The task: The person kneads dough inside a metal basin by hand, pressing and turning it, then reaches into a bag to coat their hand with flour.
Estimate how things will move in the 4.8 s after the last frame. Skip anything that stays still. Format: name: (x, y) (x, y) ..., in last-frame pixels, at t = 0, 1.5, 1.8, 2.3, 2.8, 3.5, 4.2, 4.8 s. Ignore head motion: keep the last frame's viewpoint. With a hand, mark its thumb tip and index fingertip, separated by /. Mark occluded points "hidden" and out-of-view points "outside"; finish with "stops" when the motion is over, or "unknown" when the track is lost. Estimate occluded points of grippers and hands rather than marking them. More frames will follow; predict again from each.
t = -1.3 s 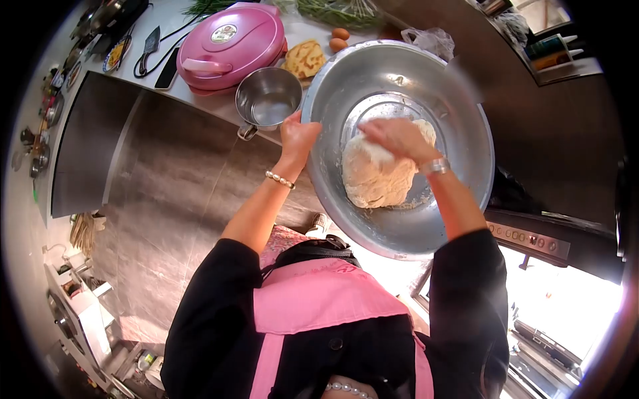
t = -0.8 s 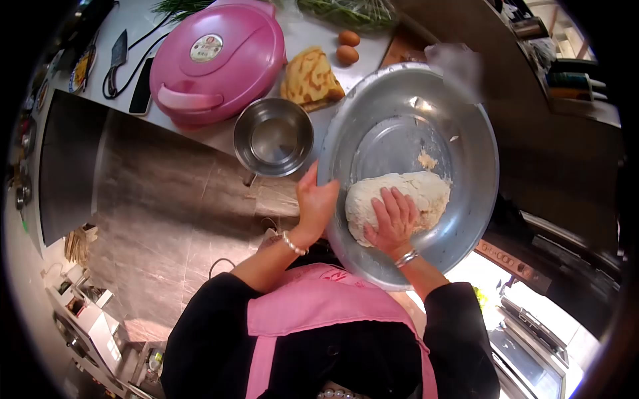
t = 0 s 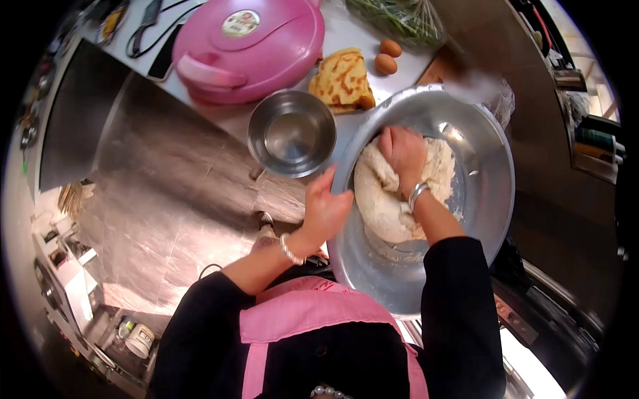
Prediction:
lump of dough: (401, 189) (401, 187) (393, 205) (400, 231) (417, 283) (411, 199) (415, 239) (428, 234)
large metal basin: (418, 198) (411, 185) (411, 224) (418, 222) (425, 229) (423, 181) (428, 231) (436, 208)
left hand: (348, 193)/(350, 167) (348, 191)/(346, 160) (349, 193)/(355, 182) (349, 184)/(352, 181) (347, 188)/(353, 176) (347, 196)/(348, 168) (349, 196)/(357, 182) (353, 193)/(358, 179)
right hand: (386, 131)/(387, 136) (369, 161)/(366, 159) (362, 182)/(371, 183) (404, 152)/(403, 146) (431, 293)/(454, 265) (399, 152)/(406, 146) (414, 172)/(402, 175) (426, 239)/(438, 228)

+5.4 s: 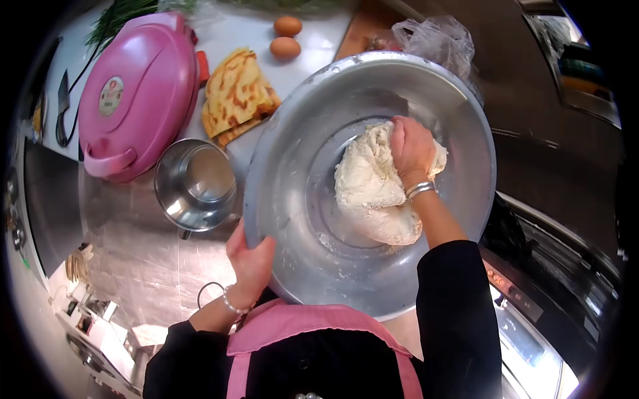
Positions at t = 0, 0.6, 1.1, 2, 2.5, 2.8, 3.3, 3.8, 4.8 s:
lump of dough: (387, 182) (388, 243) (383, 248) (389, 162) (380, 282) (363, 241) (345, 212) (379, 274) (345, 217)
large metal basin: (369, 185) (381, 244) (379, 229) (361, 229) (372, 252) (358, 234) (353, 210) (379, 244) (343, 226)
right hand: (400, 123)/(396, 120) (416, 205)/(419, 175) (364, 257)/(390, 238) (376, 97)/(380, 102) (371, 301)/(381, 287) (332, 257)/(334, 241) (288, 194)/(297, 194) (330, 290)/(341, 267) (284, 220)/(295, 220)

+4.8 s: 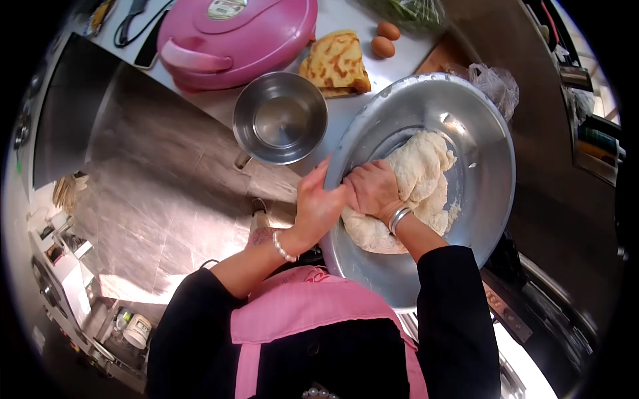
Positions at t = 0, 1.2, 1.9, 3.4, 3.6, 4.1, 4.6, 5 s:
lump of dough: (402, 194) (401, 250) (401, 191) (410, 204) (410, 188) (404, 200) (428, 250) (418, 217)
large metal basin: (417, 190) (427, 220) (429, 173) (429, 185) (425, 178) (422, 221) (430, 225) (433, 194)
left hand: (343, 182)/(349, 163) (343, 187)/(351, 175) (344, 183)/(343, 175) (341, 189)/(346, 175) (338, 189)/(343, 175) (344, 186)/(349, 172) (345, 198)/(351, 189) (342, 197)/(347, 183)
right hand: (347, 182)/(355, 186) (416, 254)/(431, 241) (435, 143)/(427, 147) (406, 195)/(418, 175) (417, 157)/(418, 149) (406, 160)/(404, 153) (429, 260)/(430, 258) (410, 204)/(412, 201)

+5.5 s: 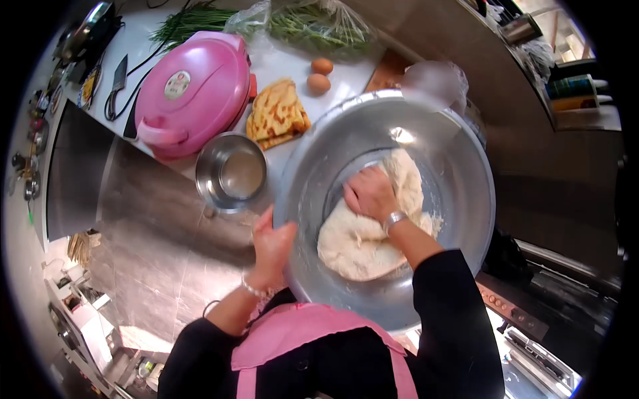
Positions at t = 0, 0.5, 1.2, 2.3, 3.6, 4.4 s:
lump of dough: (374, 221) (371, 215) (355, 270) (372, 212) (370, 215) (375, 277)
large metal basin: (383, 209) (391, 237) (378, 244) (371, 210) (372, 201) (378, 248)
right hand: (349, 188)/(355, 190) (433, 142)/(422, 155) (374, 264)/(384, 234) (382, 138)/(385, 149) (356, 182)/(360, 172) (341, 271)/(354, 247)

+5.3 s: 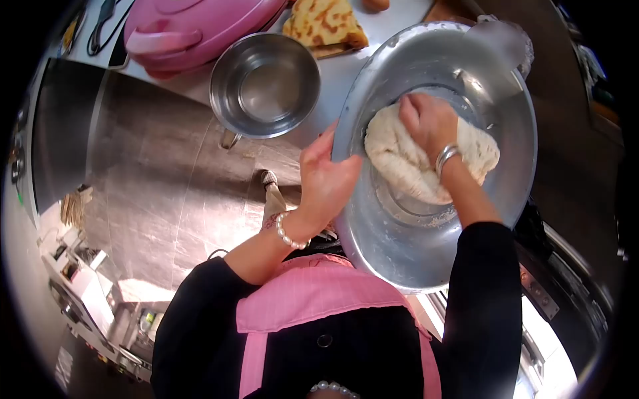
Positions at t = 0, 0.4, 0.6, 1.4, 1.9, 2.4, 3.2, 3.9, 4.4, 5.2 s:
lump of dough: (428, 150) (432, 181) (440, 196) (426, 182) (419, 170) (422, 150) (425, 218) (422, 146) (421, 136) (426, 154)
large metal basin: (433, 156) (444, 197) (449, 196) (453, 194) (459, 157) (450, 142) (448, 191) (444, 134) (448, 187) (445, 143)
left hand: (353, 154)/(357, 123) (357, 154)/(363, 140) (359, 156)/(367, 138) (357, 157)/(366, 144) (356, 158)/(360, 137) (352, 160)/(356, 140) (355, 153)/(361, 140) (352, 156)/(356, 134) (355, 151)/(362, 137) (353, 160)/(353, 126)
right hand: (404, 102)/(408, 102) (389, 189)/(398, 181) (458, 185)/(452, 165) (492, 142)/(466, 133) (443, 134)/(464, 128) (440, 71)/(446, 76) (400, 243)/(425, 211) (442, 82)/(434, 88) (444, 67)/(431, 79) (411, 147)/(418, 122)

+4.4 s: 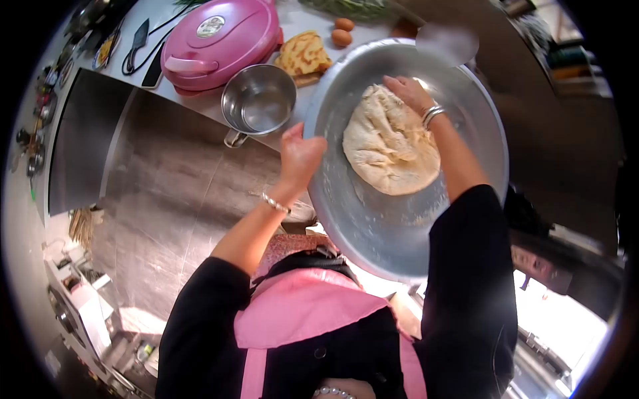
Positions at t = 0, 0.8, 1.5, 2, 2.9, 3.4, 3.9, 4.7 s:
lump of dough: (391, 142) (392, 152) (389, 134) (413, 171) (388, 132) stops
large metal basin: (405, 160) (394, 124) (407, 160) (405, 157) (407, 153) (412, 175) stops
right hand: (392, 74)/(388, 90) (371, 137)/(373, 116) (355, 89)/(369, 96) (392, 207)/(409, 185) (359, 112)/(361, 99) (452, 166)/(451, 156) (439, 202)/(437, 198) (383, 214)/(373, 202)

